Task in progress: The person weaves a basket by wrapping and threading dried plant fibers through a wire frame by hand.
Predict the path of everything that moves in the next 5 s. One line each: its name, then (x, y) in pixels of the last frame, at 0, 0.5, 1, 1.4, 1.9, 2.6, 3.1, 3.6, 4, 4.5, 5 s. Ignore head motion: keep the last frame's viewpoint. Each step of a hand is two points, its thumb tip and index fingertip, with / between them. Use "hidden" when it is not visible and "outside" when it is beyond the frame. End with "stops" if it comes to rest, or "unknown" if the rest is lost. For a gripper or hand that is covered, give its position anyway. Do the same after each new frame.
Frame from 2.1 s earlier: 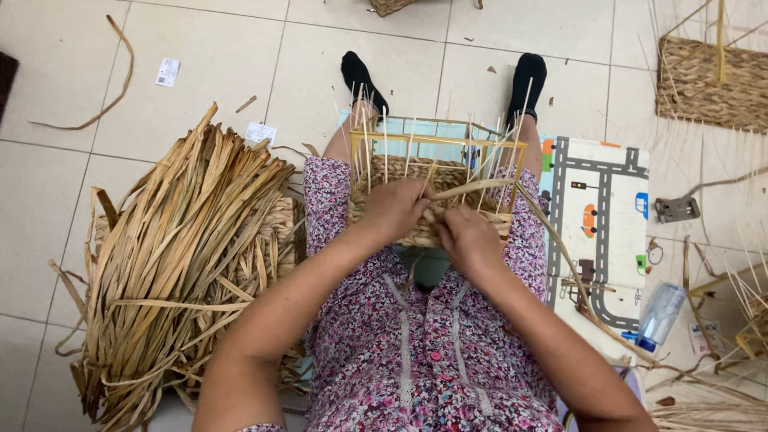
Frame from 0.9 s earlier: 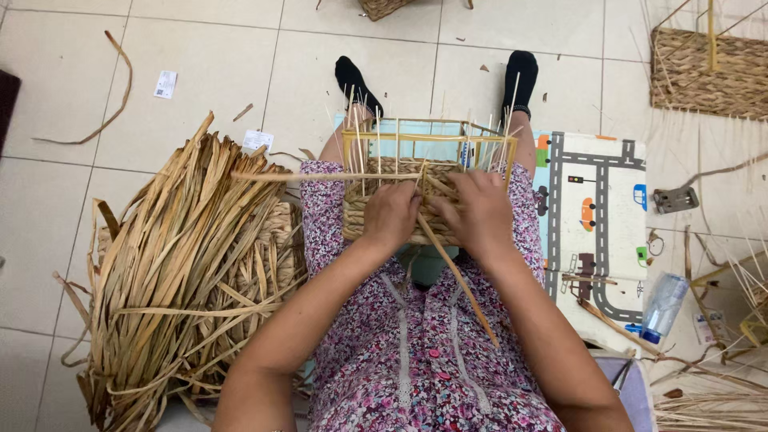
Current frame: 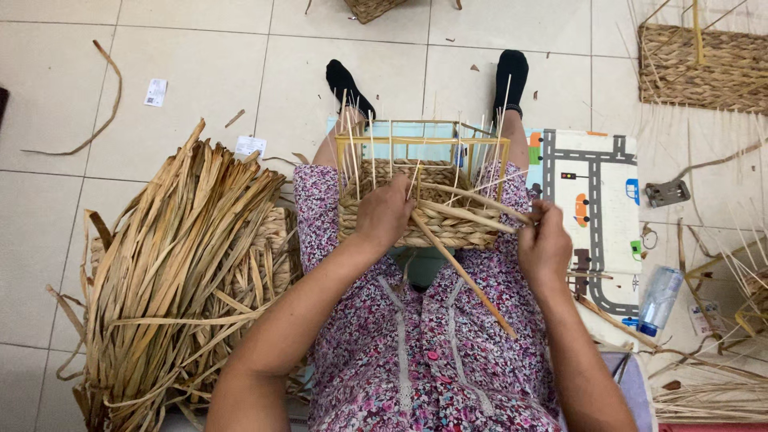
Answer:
wire-frame woven basket: (420, 187) (415, 189) (405, 188) (402, 190) (407, 188) stops
long dried fiber strand: (504, 218) (489, 275) (508, 320) (493, 295) (489, 289) (489, 289) (489, 289) (489, 289) (496, 290) (504, 290) (508, 298)
short dried fiber strand: (466, 277) (492, 171) (424, 192) (435, 214) (483, 212) (483, 212) (483, 212) (483, 212) (505, 204) (521, 199) (509, 192)
broad dried fiber strand: hidden hidden hidden hidden hidden (233, 137) (450, 213) (525, 217) (539, 263) (559, 246) (556, 223)
left hand: (410, 200)/(404, 191) (429, 203)/(429, 202) (416, 200)/(413, 198) (422, 201)/(415, 210) (234, 182)/(238, 180) (278, 191)/(282, 194) (340, 196)/(338, 191) (398, 209)/(405, 202) (418, 208)/(428, 202) (432, 204)/(424, 208) (424, 205)/(422, 208)
right hand: (531, 225)/(536, 211) (534, 304)/(524, 311) (430, 220)/(425, 221) (451, 216)/(453, 209) (474, 240)/(482, 223) (406, 265)/(404, 255) (544, 229)/(539, 220) (592, 207)/(614, 165) (438, 230)/(435, 211) (451, 214)/(452, 210) (433, 204)/(436, 204)

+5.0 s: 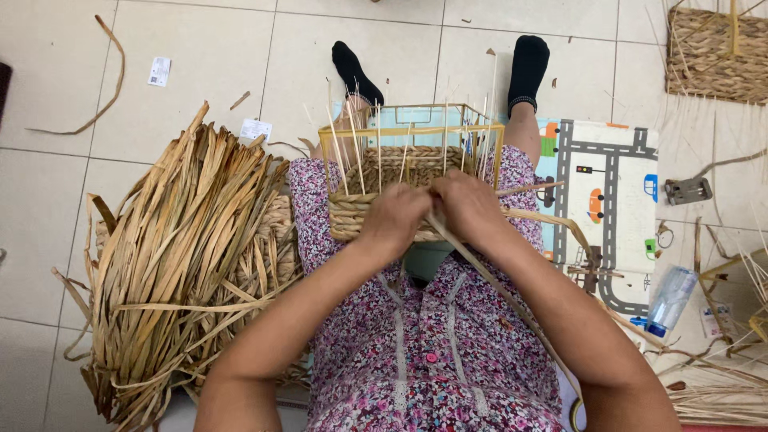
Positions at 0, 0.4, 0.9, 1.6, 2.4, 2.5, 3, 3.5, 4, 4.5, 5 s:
long dried fiber strand: (510, 300) (442, 225) (530, 118) (603, 180) (480, 206) (585, 206) (476, 214) (523, 294) (471, 219) (590, 109) (557, 186)
short dried fiber strand: (516, 190) (507, 189) (473, 238) (483, 256) hidden hidden hidden hidden hidden hidden hidden
broad dried fiber strand: (564, 223) (558, 244) (508, 267) (518, 288) (565, 187) (565, 176) (569, 196) (485, 208) (546, 219) (493, 207) (485, 215)
left hand: (427, 200)/(425, 203) (439, 195)/(439, 190) (442, 198)/(439, 197) (441, 203)/(443, 203) (458, 195)/(459, 196) (456, 197)/(455, 197) (466, 194)/(463, 197) (467, 190)/(458, 194) (474, 197)/(475, 193) (480, 202)/(474, 199) (486, 194)/(484, 193)
right hand: (436, 200)/(440, 200) (447, 234)/(457, 231) (460, 195)/(460, 198) (488, 200)/(487, 188) (479, 216)/(474, 202) (473, 225)/(470, 208) (477, 221)/(463, 210) (493, 217)/(503, 217) (474, 231)/(491, 222) (497, 209)/(499, 202) (488, 223)/(483, 214)

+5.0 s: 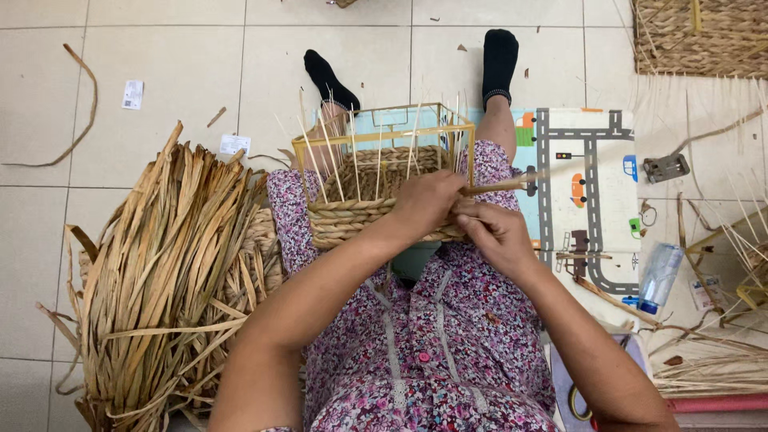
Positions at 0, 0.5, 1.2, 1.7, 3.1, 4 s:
wire-frame woven basket: (385, 179) (387, 183) (385, 184) (390, 187) (382, 186) (434, 230)
long dried fiber strand: (528, 179) (590, 229) (585, 219) (540, 224) (514, 202) (520, 365)
broad dried fiber strand: (462, 214) (479, 223) (532, 171) (531, 100) (530, 230) (463, 380)
left hand: (462, 192)/(460, 191) (457, 191)/(455, 199) (471, 196)/(466, 197) (465, 197)/(471, 188) (479, 216)/(478, 207) (339, 315)/(340, 311)
right hand: (465, 221)/(460, 213) (481, 201)/(480, 199) (494, 185)/(489, 182) (481, 144)/(482, 139) (531, 206)/(533, 207) (606, 182)/(590, 175)

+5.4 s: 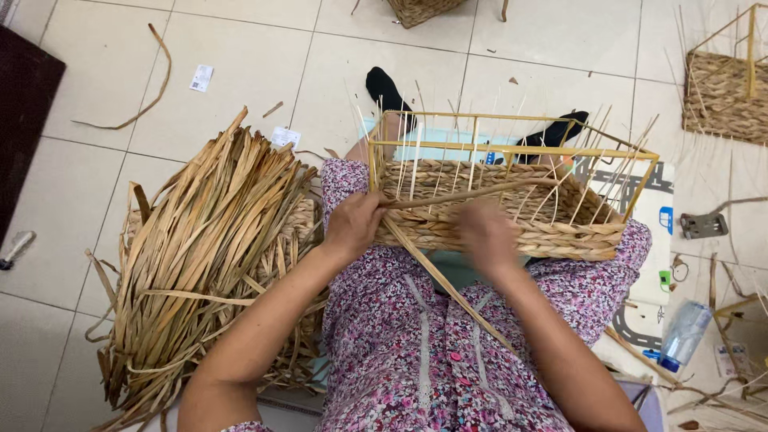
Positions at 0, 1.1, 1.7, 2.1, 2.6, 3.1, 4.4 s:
long dried fiber strand: (450, 288) (513, 251) (444, 244) (450, 277) (470, 286) (452, 189) (468, 227)
broad dried fiber strand: (504, 187) (499, 338) (550, 235) (562, 261) (551, 276) (425, 227) (452, 238)
left hand: (385, 207)/(384, 206) (411, 208)/(409, 200) (410, 209)/(409, 211) (414, 207)/(407, 217) (427, 214)/(427, 205) (432, 211)/(426, 210) (258, 202)/(254, 199)
right hand: (467, 221)/(463, 216) (407, 249)/(422, 233) (426, 197)/(421, 198) (437, 221)/(427, 219) (435, 249)/(446, 233) (449, 207)/(444, 198) (475, 237)/(489, 237)

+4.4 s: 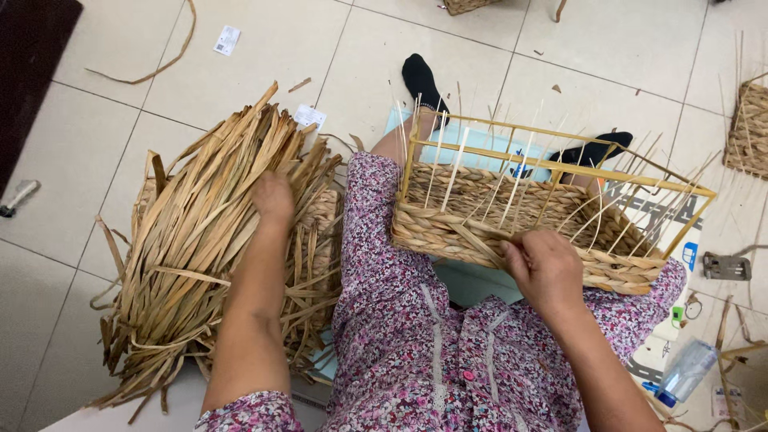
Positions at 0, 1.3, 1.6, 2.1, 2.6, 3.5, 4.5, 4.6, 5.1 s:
wire-frame woven basket: (538, 214) (539, 204) stops
broad dried fiber strand: (480, 244) (560, 314) (539, 294) (509, 265) (463, 232) (579, 261) (612, 316) (613, 321) (627, 282)
broad dried fiber strand: hidden (596, 267) (625, 285) (621, 277) (613, 266) (626, 289) (505, 272) (507, 274) (641, 231)
left hand: (279, 183)/(274, 180) (468, 224)/(470, 222) (478, 252)/(479, 246) (460, 212)/(457, 209) (455, 205)/(452, 210) (462, 216)/(468, 214) (477, 205)/(471, 205) (482, 207)/(482, 200) (485, 221)/(484, 217)
right hand: (504, 246)/(519, 247) (689, 268)/(739, 230) (490, 263)/(489, 246) (485, 232)/(495, 232) (460, 217)/(468, 215) (487, 249)/(488, 239) (510, 243)/(516, 236) (514, 241)/(521, 231) (522, 231)/(528, 223)

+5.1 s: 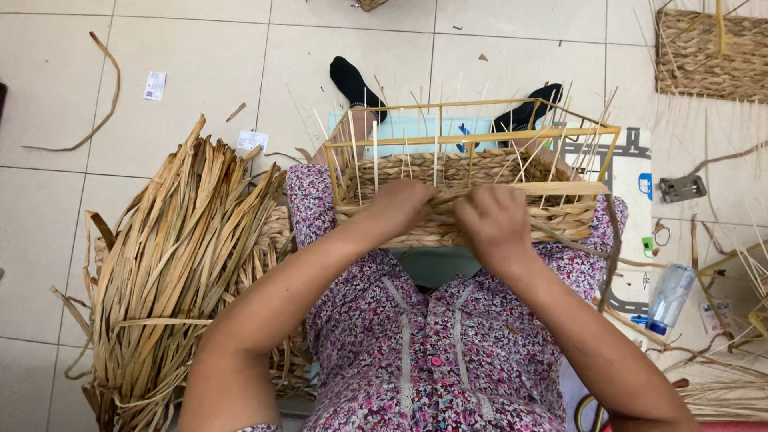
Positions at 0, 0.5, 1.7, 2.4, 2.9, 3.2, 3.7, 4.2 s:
broad dried fiber strand: (564, 242) (563, 237) (445, 231) (554, 236) (553, 262) (555, 228) (572, 272) (580, 250)
broad dried fiber strand: (570, 188) (563, 148) (571, 258) (565, 263) (565, 271) (557, 295) (469, 241) (561, 180)
left hand: (431, 209)/(430, 206) (425, 207)/(424, 202) (441, 203)/(443, 198) (447, 209)/(447, 207) (441, 216)/(440, 210) (452, 197)/(448, 195) (450, 195)/(449, 195) (459, 200)/(452, 199)
right hand: (459, 214)/(461, 205) (442, 223)/(439, 213) (453, 245)/(473, 219) (463, 186)/(450, 189) (448, 200)/(448, 207) (472, 226)/(460, 220) (472, 223)/(482, 210) (471, 214)/(480, 208)

